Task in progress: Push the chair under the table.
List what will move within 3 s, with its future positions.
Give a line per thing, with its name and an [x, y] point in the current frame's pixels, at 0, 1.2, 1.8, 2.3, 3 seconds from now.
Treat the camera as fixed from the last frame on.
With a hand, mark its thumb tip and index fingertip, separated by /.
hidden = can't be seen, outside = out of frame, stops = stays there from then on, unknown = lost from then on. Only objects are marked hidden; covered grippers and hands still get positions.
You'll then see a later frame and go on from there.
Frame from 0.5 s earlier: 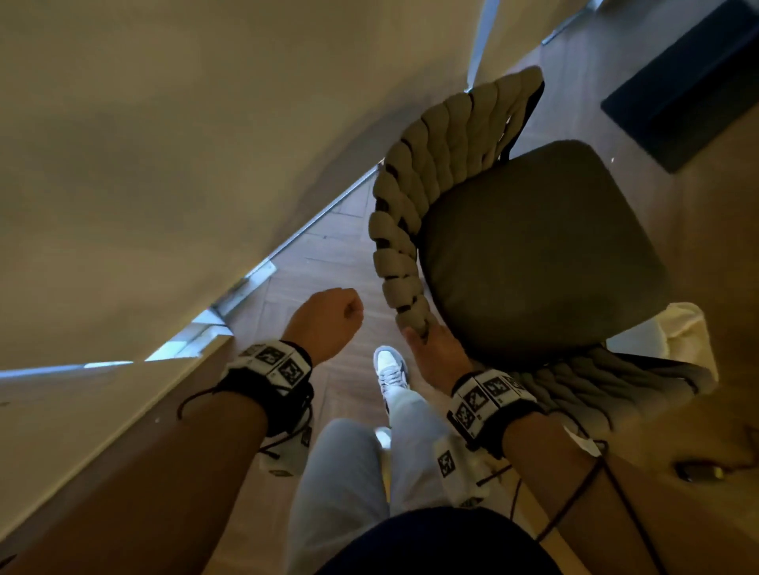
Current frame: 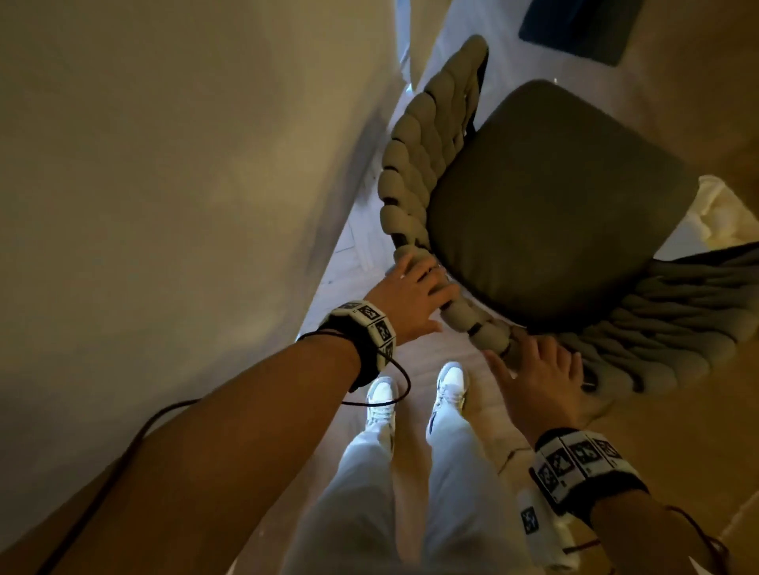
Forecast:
gray chair with woven backrest: [546, 219] [670, 17] outside outside outside
left hand: [443, 326]/[453, 285] [586, 123]/[569, 111] outside outside outside
right hand: [488, 354]/[516, 345] [643, 128]/[649, 126] outside outside outside

